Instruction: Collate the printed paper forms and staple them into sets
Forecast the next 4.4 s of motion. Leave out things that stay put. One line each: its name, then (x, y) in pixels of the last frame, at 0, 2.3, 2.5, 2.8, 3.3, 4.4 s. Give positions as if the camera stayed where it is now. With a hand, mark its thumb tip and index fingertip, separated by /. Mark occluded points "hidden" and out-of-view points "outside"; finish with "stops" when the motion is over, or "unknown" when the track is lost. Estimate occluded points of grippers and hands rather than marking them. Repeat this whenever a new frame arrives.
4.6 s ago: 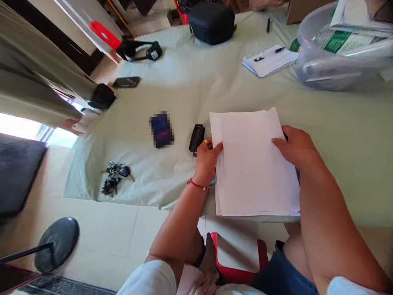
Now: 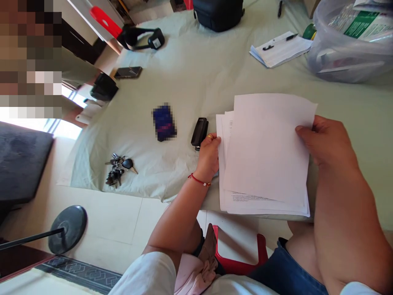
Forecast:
stack of white paper forms: (265, 154) (272, 144) (277, 140) (286, 133) (289, 133) (265, 149)

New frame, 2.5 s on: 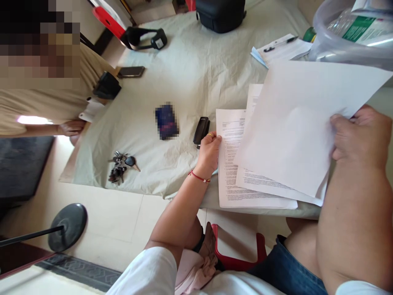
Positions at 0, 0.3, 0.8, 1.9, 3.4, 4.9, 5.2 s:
stack of white paper forms: (279, 139) (288, 132) (291, 133) (267, 148) (276, 141) (250, 127) (268, 66)
left hand: (225, 135)/(223, 136) (224, 135)/(222, 137) (229, 138)/(225, 135) (228, 134)/(224, 137) (226, 131)/(224, 135) (213, 116)/(215, 115) (233, 136)/(229, 131)
right hand: (328, 120)/(328, 109) (343, 113)/(347, 103) (349, 111)/(365, 117) (294, 127)/(292, 123) (316, 124)/(319, 112) (271, 136)/(273, 131) (294, 113)/(303, 103)

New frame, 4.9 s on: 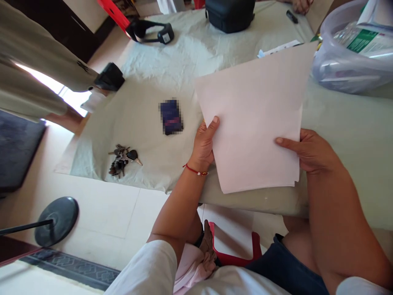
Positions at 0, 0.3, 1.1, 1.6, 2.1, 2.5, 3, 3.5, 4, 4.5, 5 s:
stack of white paper forms: (255, 127) (279, 70) (271, 102) (266, 106) (261, 92) (262, 109) (260, 136) (274, 161) (277, 160) (275, 170) (272, 173)
left hand: (222, 114)/(222, 113) (241, 134)/(235, 129) (242, 150)/(237, 131) (246, 152)/(238, 144) (236, 125)/(232, 129) (231, 117)/(234, 129) (225, 115)/(221, 129) (243, 137)/(240, 143) (243, 135)/(239, 145) (238, 139)/(236, 147) (244, 141)/(230, 154)
right hand: (274, 136)/(275, 132) (298, 115)/(306, 107) unknown

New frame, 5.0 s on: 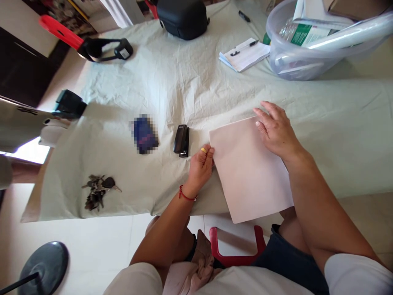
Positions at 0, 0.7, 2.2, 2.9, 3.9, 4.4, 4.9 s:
stack of white paper forms: (251, 170) (247, 171) (242, 165) (243, 171) (241, 168) (240, 166) (241, 171)
left hand: (217, 146)/(209, 160) (213, 144)/(208, 159) (201, 146)/(201, 155) (202, 148)/(201, 156) (200, 148)/(197, 156) stops
right hand: (256, 123)/(248, 111) (255, 127)/(246, 123) (252, 129)/(251, 131) (251, 133)/(250, 136) (252, 129)/(246, 128) (252, 129)/(248, 127) (253, 131)/(252, 132)

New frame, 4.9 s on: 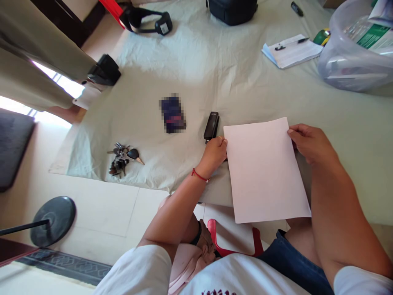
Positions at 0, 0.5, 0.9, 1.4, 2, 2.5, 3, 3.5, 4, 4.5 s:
stack of white paper forms: (265, 170) (264, 167) (264, 170) (263, 170) (264, 172) (263, 174) (266, 179) (262, 177) stops
black stapler: (211, 126) (211, 126) (211, 126) (211, 126) (211, 126) (211, 126) (207, 129) (232, 117) (234, 118) (237, 117)
left hand: (228, 142)/(224, 147) (226, 140)/(226, 145) (229, 139)/(228, 145) (230, 139)/(228, 145) (231, 139)/(229, 147) (227, 142)/(229, 148) (225, 141)/(229, 135) (227, 144)/(230, 149) (227, 145)/(226, 148) (230, 146)/(226, 147)
right hand: (286, 134)/(283, 135) (289, 130)/(286, 130) (290, 131)/(289, 120) (272, 123)/(264, 119) (243, 126)/(236, 126) (237, 121)/(235, 126) (197, 135)/(201, 140) (222, 124)/(228, 123) (222, 129)/(230, 129) (226, 125)/(234, 124)

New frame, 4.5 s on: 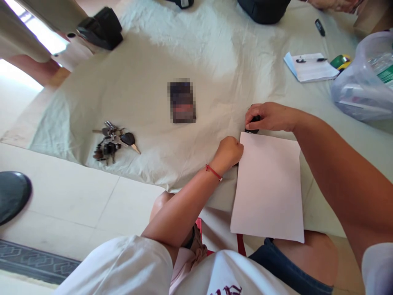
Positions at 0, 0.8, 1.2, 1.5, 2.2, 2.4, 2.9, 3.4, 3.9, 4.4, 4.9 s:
stack of white paper forms: (268, 187) (268, 188) (267, 188) (268, 188) (270, 197) (270, 196) (270, 197) (270, 196) (269, 192) (277, 176) (266, 167)
black stapler: (253, 121) (250, 126) (247, 133) (242, 130) (231, 125) (231, 123) (238, 129) (236, 125) (267, 122) (273, 114) (273, 114)
left hand: (239, 149)/(238, 150) (240, 149)/(239, 152) (239, 147)/(239, 152) (238, 147)/(239, 153) (244, 148)/(245, 156) (244, 148)/(247, 157) (245, 148)/(247, 156) (246, 148)/(248, 157) (245, 146)/(244, 153) (252, 138)/(251, 146) (238, 128)/(239, 133)
right hand: (241, 128)/(247, 128) (228, 103)/(228, 101) (227, 113)/(226, 109) (228, 116)/(225, 110) (219, 101)/(218, 106) (232, 116)/(220, 113) (244, 138)/(228, 128) (232, 132)/(231, 129) (265, 132)/(255, 134) (340, 133)/(331, 136) (291, 154)/(294, 151)

